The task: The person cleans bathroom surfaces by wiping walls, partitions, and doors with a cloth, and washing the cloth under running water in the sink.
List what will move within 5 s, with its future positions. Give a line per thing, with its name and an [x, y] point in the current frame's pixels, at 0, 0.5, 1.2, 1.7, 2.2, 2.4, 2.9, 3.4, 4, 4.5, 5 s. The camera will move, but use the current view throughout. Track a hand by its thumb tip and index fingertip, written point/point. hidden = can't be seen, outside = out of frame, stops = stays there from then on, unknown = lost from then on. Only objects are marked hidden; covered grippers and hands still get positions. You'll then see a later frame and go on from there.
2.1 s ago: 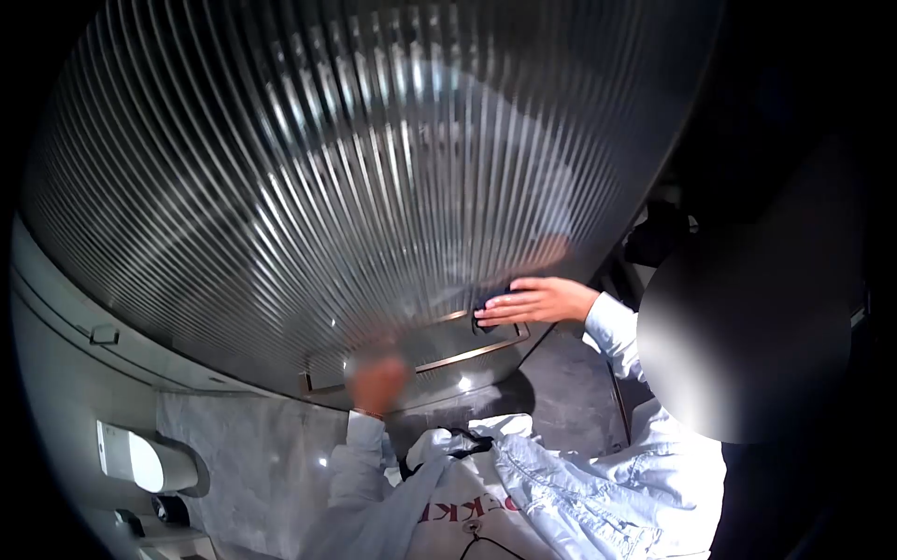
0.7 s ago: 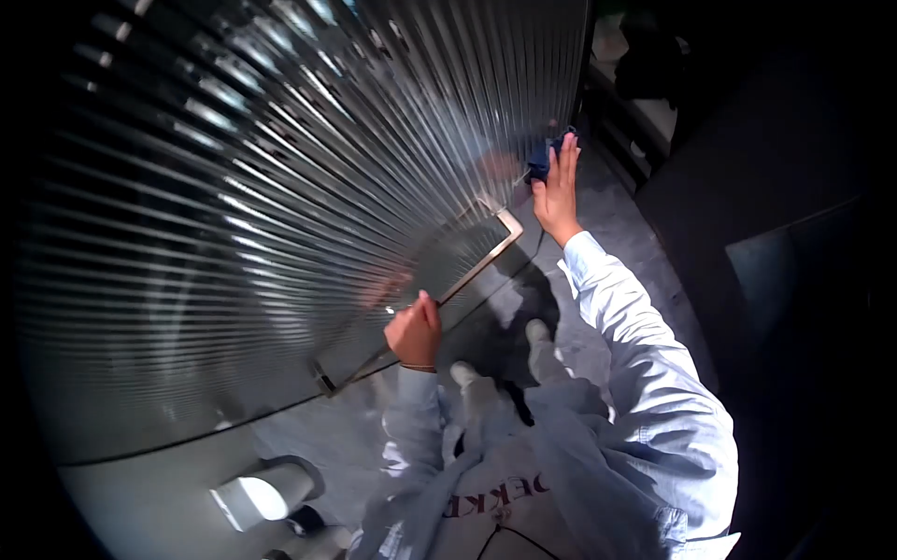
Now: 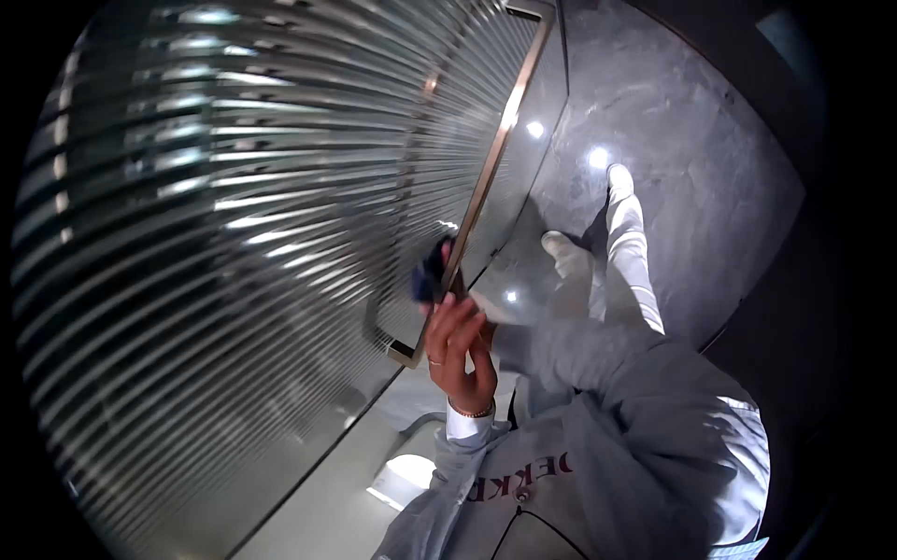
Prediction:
dark blue cloth: [432, 272] [500, 145] [556, 45] [464, 287] [507, 219] [523, 193] [560, 98] [505, 207] [498, 246] [521, 87] hidden
left hand: [478, 330]/[490, 308] [492, 320]/[514, 302] [527, 246]/[542, 230] [491, 266]/[486, 237] [483, 251]/[488, 219] [495, 244]/[491, 213] [522, 230]/[516, 201] [495, 259]/[491, 236] [502, 282]/[509, 257] [464, 259]/[441, 227] [442, 209]/[443, 222]
right hand: [462, 132]/[480, 93] [503, 106]/[516, 77] [549, 48]/[555, 50] [475, 248]/[469, 253] [546, 76]/[562, 70] [516, 194]/[520, 195] [552, 92]/[552, 94] [506, 200]/[505, 200] [499, 239]/[490, 240] [548, 72]/[523, 46] unknown

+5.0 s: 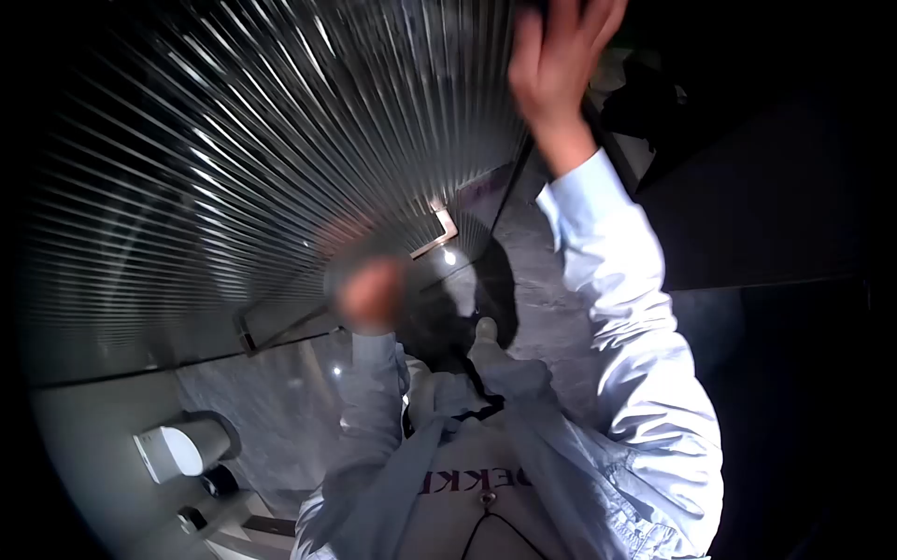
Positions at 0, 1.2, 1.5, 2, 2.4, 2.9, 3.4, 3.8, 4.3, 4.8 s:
dark blue cloth: [530, 17] [431, 251] [387, 272] [252, 347] [230, 359] [289, 333] [412, 261] [409, 284] [276, 367] [58, 342]
left hand: [386, 263]/[378, 271] [385, 293]/[382, 271] [331, 326]/[325, 306] [256, 383]/[235, 363] [248, 366]/[243, 354] [332, 334]/[326, 315] [474, 269]/[473, 248] [452, 313]/[457, 297] [242, 458]/[243, 445] [158, 425]/[161, 414]
right hand: [517, 23]/outside [464, 250]/[424, 238] [417, 273]/[374, 266] [266, 362]/[243, 358] unknown

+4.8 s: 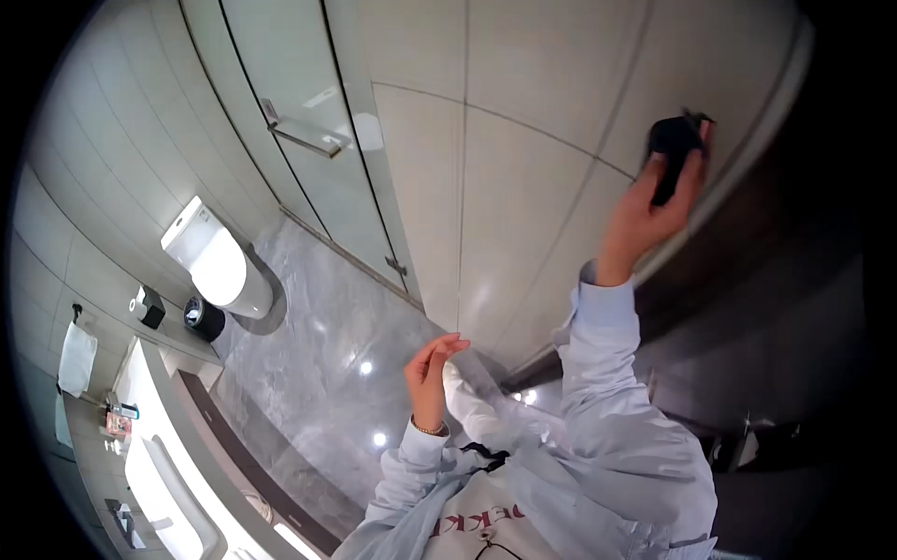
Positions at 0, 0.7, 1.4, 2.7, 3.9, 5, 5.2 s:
dark blue cloth: [673, 151] [364, 59] outside [406, 115] [527, 231] [534, 283] [463, 258]
left hand: [439, 343]/[454, 335] [347, 148]/[350, 136] [379, 147]/[387, 122] [379, 120]/[362, 83] [372, 203]/[388, 205] [394, 213]/[408, 228] [380, 210]/[392, 227]
right hand: [663, 152]/[692, 126] [349, 69]/[344, 48] [366, 14]/outside [392, 125]/[389, 100] [528, 225]/[548, 242] [550, 294]/[558, 297] [456, 250]/[465, 262]

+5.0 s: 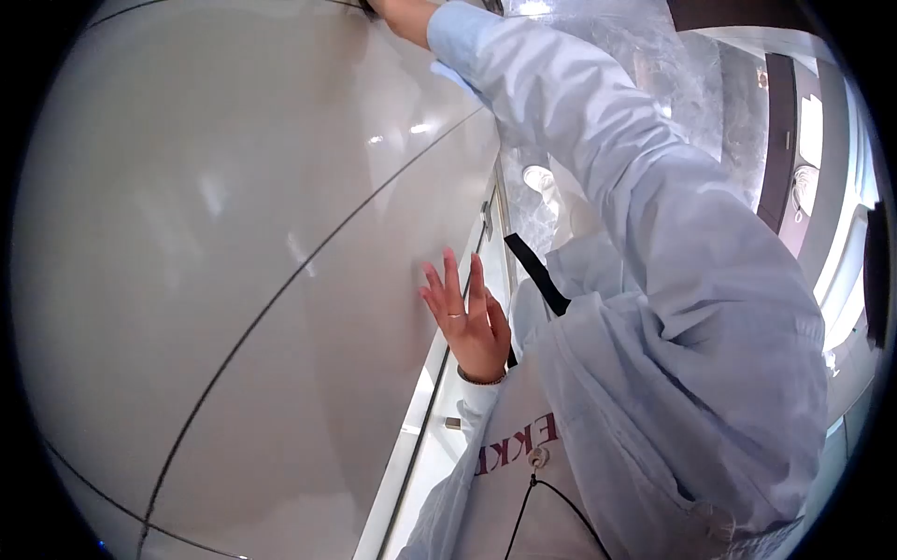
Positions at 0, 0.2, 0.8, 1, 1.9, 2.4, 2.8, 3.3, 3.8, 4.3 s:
dark blue cloth: [367, 7] [433, 127] outside hidden hidden [469, 204] [468, 210] [466, 220] [448, 302] [474, 426]
left hand: [473, 300]/[479, 256] [489, 326]/[501, 283] [500, 258]/[506, 217] [490, 259]/[498, 228] [492, 266]/[476, 235] [487, 266]/[485, 239] unknown
right hand: outside [430, 147]/[434, 122] outside outside [422, 20]/[419, 19] [465, 195]/[463, 194] unknown

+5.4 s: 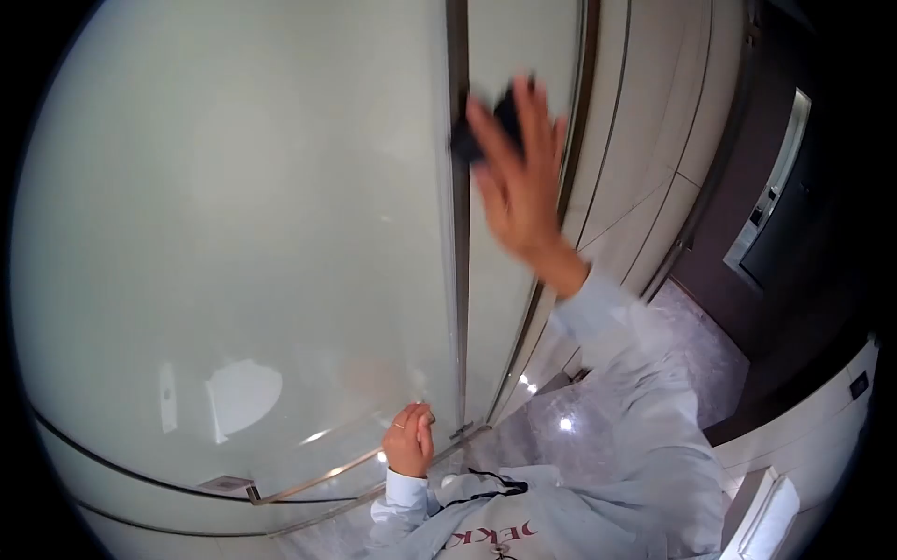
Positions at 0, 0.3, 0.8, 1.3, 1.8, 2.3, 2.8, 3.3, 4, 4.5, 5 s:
dark blue cloth: [498, 126] [517, 99] [494, 268] [481, 345] [483, 396] [485, 396] [447, 414] [440, 291] [202, 380] [287, 431] [307, 409]
left hand: [422, 414]/[425, 411] [457, 384]/[457, 349] [459, 386]/[451, 352] [466, 418]/[460, 381] [472, 428]/[462, 406] [470, 427]/[465, 408] [458, 442]/[462, 426] [385, 432]/[377, 420] [364, 433]/[364, 441] stops
right hand: [471, 164]/[460, 111] [493, 136]/[489, 87] [497, 211]/[513, 168] [448, 354]/[471, 330] [475, 398]/[485, 390] [475, 396]/[485, 388] [454, 404]/[451, 401] [436, 299]/[440, 272] [214, 386]/[192, 396] [289, 435]/[274, 438] [309, 407]/[288, 408]

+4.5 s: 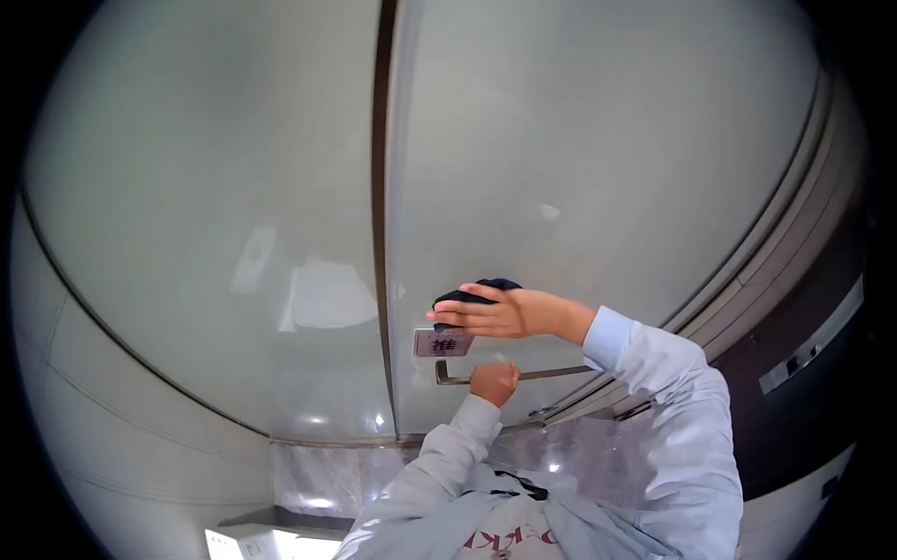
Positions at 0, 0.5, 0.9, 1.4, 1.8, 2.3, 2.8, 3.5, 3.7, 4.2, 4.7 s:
dark blue cloth: [476, 298] [540, 274] [705, 119] [641, 220] [609, 301] [657, 271] [568, 366] [572, 373] [531, 387] [437, 403] [531, 397]
left hand: [517, 367]/[506, 377] [512, 364]/[500, 378] [507, 366]/[495, 381] [503, 362]/[490, 376] [495, 364]/[482, 379] [476, 365]/[465, 380] [504, 367]/[499, 368] [464, 460]/[465, 449] [475, 460]/[475, 453] [493, 454]/[493, 446] [489, 449]/[491, 442]
right hand: [474, 307]/[441, 302] [536, 276]/[515, 260] [721, 104]/[720, 71] [646, 231]/[643, 214] [602, 303]/[592, 299] [649, 283]/[645, 271] [572, 374]/[554, 377] [570, 388]/[556, 385] [533, 401]/[522, 397] [445, 412]/[429, 413] [534, 410]/[527, 409]

